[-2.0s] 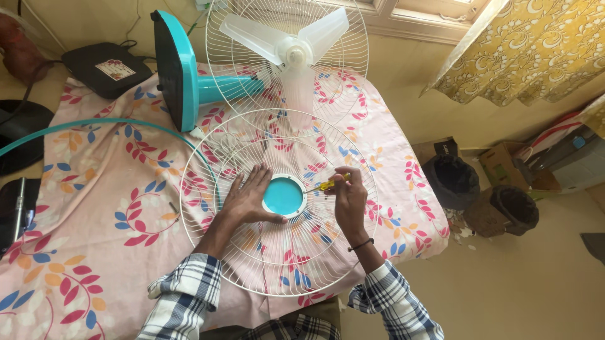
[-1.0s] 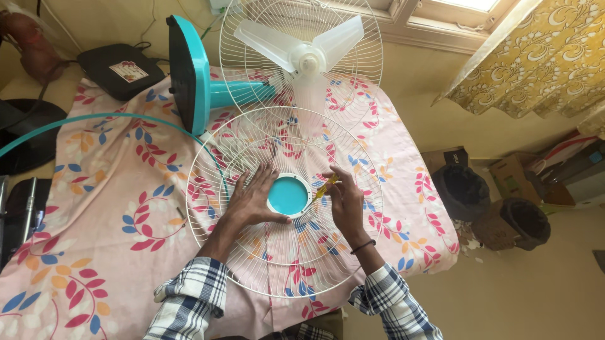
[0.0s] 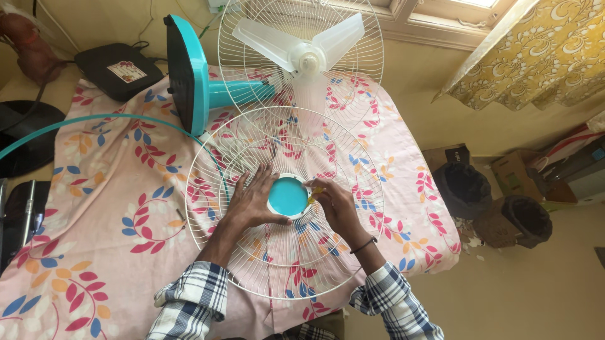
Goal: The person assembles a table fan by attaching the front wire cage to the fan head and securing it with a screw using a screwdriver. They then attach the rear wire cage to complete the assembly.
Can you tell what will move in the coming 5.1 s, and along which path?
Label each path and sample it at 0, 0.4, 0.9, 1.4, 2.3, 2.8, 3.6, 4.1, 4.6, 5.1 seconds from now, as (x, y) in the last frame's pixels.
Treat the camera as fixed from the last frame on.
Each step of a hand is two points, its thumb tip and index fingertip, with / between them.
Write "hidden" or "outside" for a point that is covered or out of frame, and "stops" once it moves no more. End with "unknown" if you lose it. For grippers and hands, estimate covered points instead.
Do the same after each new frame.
yellow-handled screwdriver: (313, 196) (306, 194) (309, 192) (313, 198) (324, 196) (326, 182) (298, 177) (293, 181) stops
left hand: (289, 229)/(276, 173) (290, 228)/(276, 172) (291, 228)/(276, 172) (290, 227)/(276, 172) (273, 225)/(274, 175) (279, 228)/(278, 178) stops
right hand: (316, 193)/(312, 182) (299, 199)/(305, 187) (308, 194)/(305, 180) (307, 197)/(313, 191) (323, 190)/(333, 175) (330, 176)/(336, 162) (304, 177)/(306, 161) (297, 181)/(300, 164) (296, 183)/(300, 166) (292, 186)/(302, 164)

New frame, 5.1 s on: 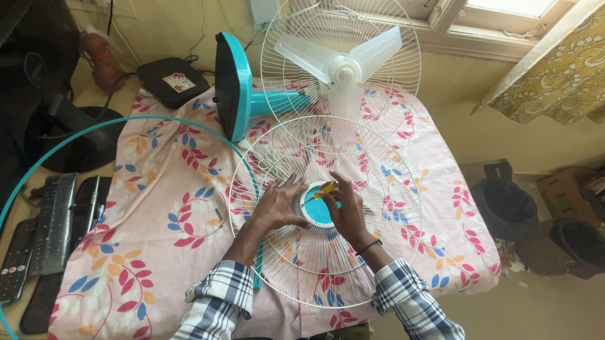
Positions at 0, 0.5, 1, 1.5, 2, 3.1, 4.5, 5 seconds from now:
right hand: (322, 194)/(332, 172) (320, 193)/(327, 173) (319, 192)/(317, 179) (316, 188)/(315, 167) (315, 187)/(313, 168) (305, 192)/(321, 191) (313, 183)/(318, 163) (315, 191)/(309, 185)

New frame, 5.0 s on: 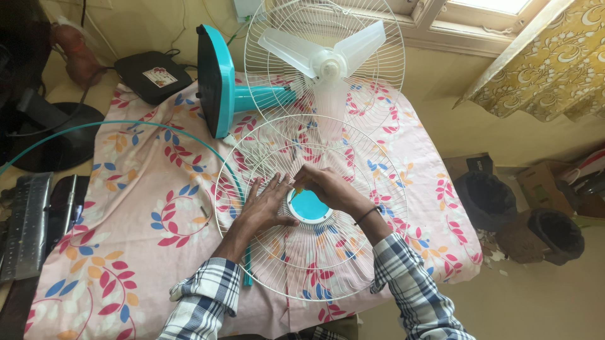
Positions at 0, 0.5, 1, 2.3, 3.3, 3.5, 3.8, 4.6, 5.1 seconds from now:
right hand: (301, 186)/(296, 180) (287, 187)/(295, 185) (289, 183)/(308, 181) (295, 195)/(297, 185) (293, 195)/(300, 180) (292, 190)/(293, 184) (294, 195)/(290, 193) (302, 184)/(302, 186) (300, 193)/(310, 189)

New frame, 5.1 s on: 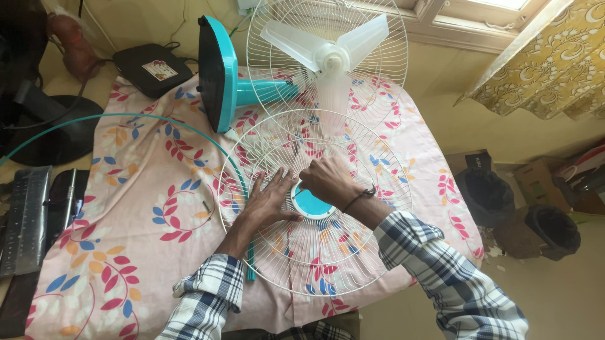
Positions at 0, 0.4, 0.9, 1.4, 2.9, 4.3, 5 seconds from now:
yellow-handled screwdriver: (301, 188) (300, 191) hidden hidden (315, 197) hidden hidden
right hand: (303, 188)/(313, 184) (301, 193)/(314, 192) (297, 190)/(308, 190) (305, 189)/(307, 189) (317, 203)/(316, 195) (299, 188)/(312, 193) (295, 178)/(296, 176)

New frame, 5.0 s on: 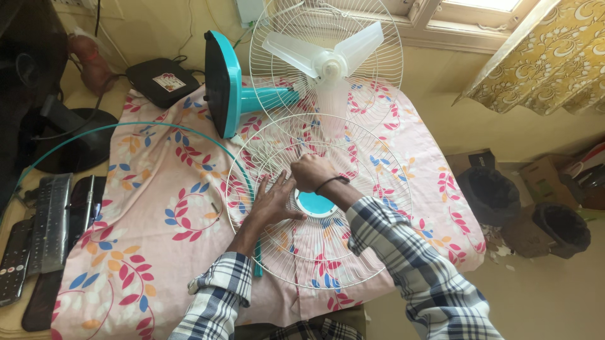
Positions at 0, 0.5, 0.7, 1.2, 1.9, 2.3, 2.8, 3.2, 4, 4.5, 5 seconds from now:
yellow-handled screwdriver: hidden (347, 194) (382, 194) (379, 201) (381, 201) (384, 198) (386, 197) (377, 204) (389, 178) (382, 191) (390, 189)
white wire front cage with teal center cap: (317, 196) (318, 197) (319, 196) (320, 196) (320, 196) (320, 195) (318, 196) (318, 195) (298, 163) (293, 173) (287, 185)
left hand: (305, 224)/(297, 177) (307, 224)/(301, 180) (307, 224)/(302, 179) (306, 189)/(301, 174) (305, 192)/(301, 178) (300, 195)/(298, 180) (248, 195)/(226, 176) (242, 210)/(242, 202) (215, 206)/(210, 187) (211, 216)/(207, 199) (196, 234)/(196, 217)
right hand: (300, 179)/(301, 177) (340, 196)/(343, 192) (378, 196)/(380, 186) (378, 205)/(380, 195) (380, 204)/(382, 195) (382, 201)/(387, 190) (385, 202)/(389, 193) (376, 207)/(379, 202) (390, 186)/(395, 184) (399, 189)/(400, 186) (409, 191)/(391, 184)

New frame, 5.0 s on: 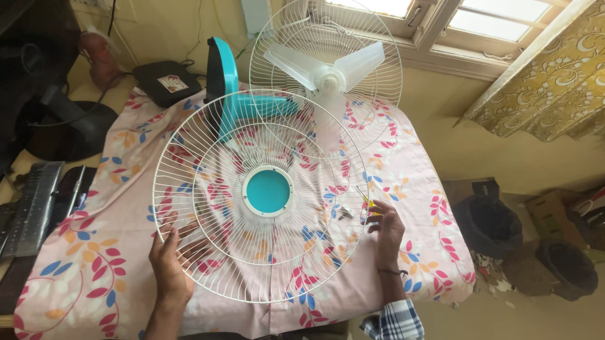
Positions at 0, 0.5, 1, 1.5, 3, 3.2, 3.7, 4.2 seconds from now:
white wire front cage with teal center cap: (268, 191) (299, 178) (345, 167) (348, 167) (346, 171) (346, 173) (350, 173) (358, 167)
teal table fan with blades and rear cage: (299, 107) (299, 107) (299, 107) (306, 102) (295, 118) stops
left hand: (172, 230)/(175, 215) (204, 197)/(212, 183) (256, 153)/(258, 147) (284, 127)/(280, 127) (261, 137)/(266, 139) (255, 144)/(263, 145) (252, 144)/(261, 144) (253, 141)/(260, 140)
right hand: (390, 208)/(375, 200) (365, 235)/(369, 213) (393, 240)/(398, 224) (394, 235)/(399, 224) (405, 237)/(407, 223) (406, 238)/(408, 223) (407, 239)/(411, 224) (409, 236)/(414, 223)

